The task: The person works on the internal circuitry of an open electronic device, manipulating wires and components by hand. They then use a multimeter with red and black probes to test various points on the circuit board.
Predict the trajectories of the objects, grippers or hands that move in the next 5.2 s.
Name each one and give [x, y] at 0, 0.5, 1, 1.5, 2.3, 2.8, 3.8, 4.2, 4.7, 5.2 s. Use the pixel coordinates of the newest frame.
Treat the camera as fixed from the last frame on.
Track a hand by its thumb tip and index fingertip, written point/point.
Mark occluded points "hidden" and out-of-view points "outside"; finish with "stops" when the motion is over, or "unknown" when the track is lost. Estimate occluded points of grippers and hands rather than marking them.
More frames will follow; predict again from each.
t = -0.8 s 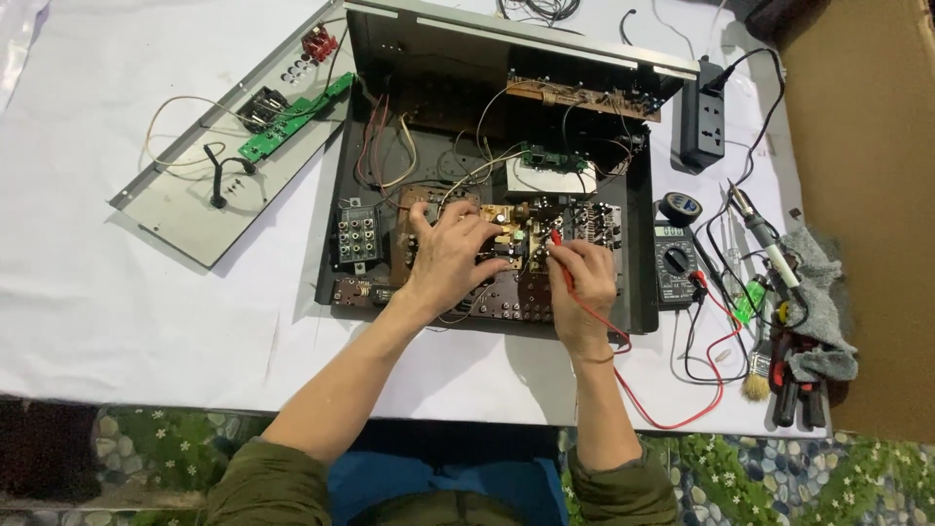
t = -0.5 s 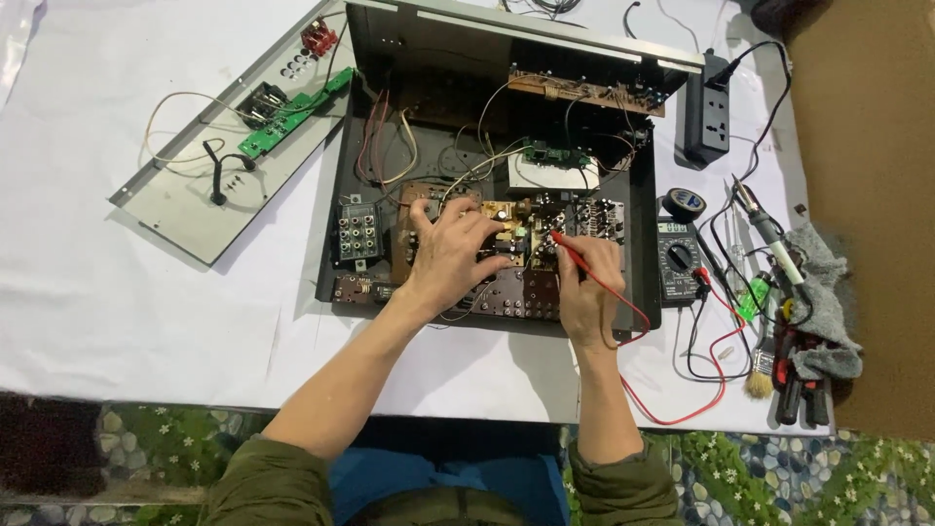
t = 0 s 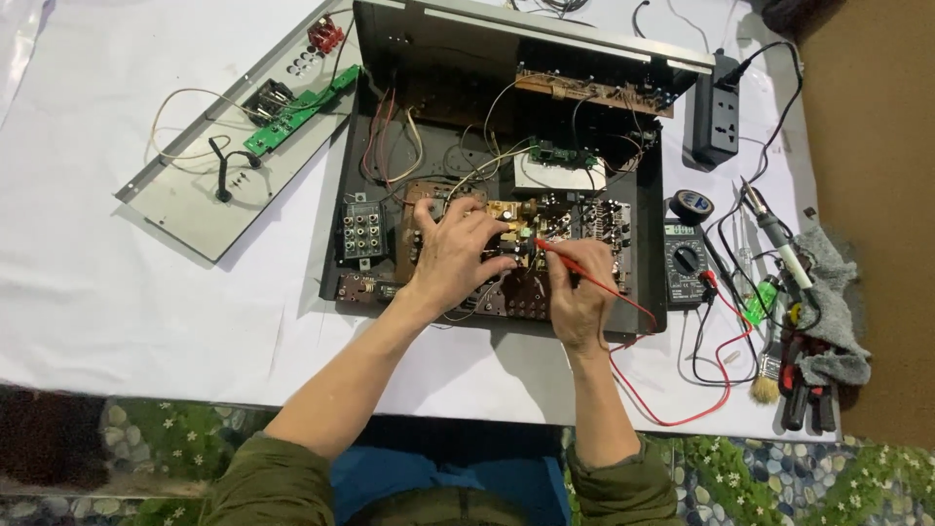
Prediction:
red and black multimeter probes: [562, 260] [546, 259] [568, 266] [592, 258] [586, 254] [584, 253] [598, 243] [589, 247] stops
left hand: [508, 263]/[503, 230] [509, 263]/[503, 230] [466, 268]/[453, 222] [458, 268]/[449, 232] [458, 268]/[450, 233] [459, 269]/[450, 233] [467, 277]/[462, 234] stops
right hand: [552, 250]/[549, 247] [533, 250]/[534, 245] [564, 253]/[559, 258] [590, 247]/[586, 252] [577, 243]/[574, 245] [574, 244]/[570, 242] [586, 233]/[584, 231] [576, 237]/[578, 235] stops

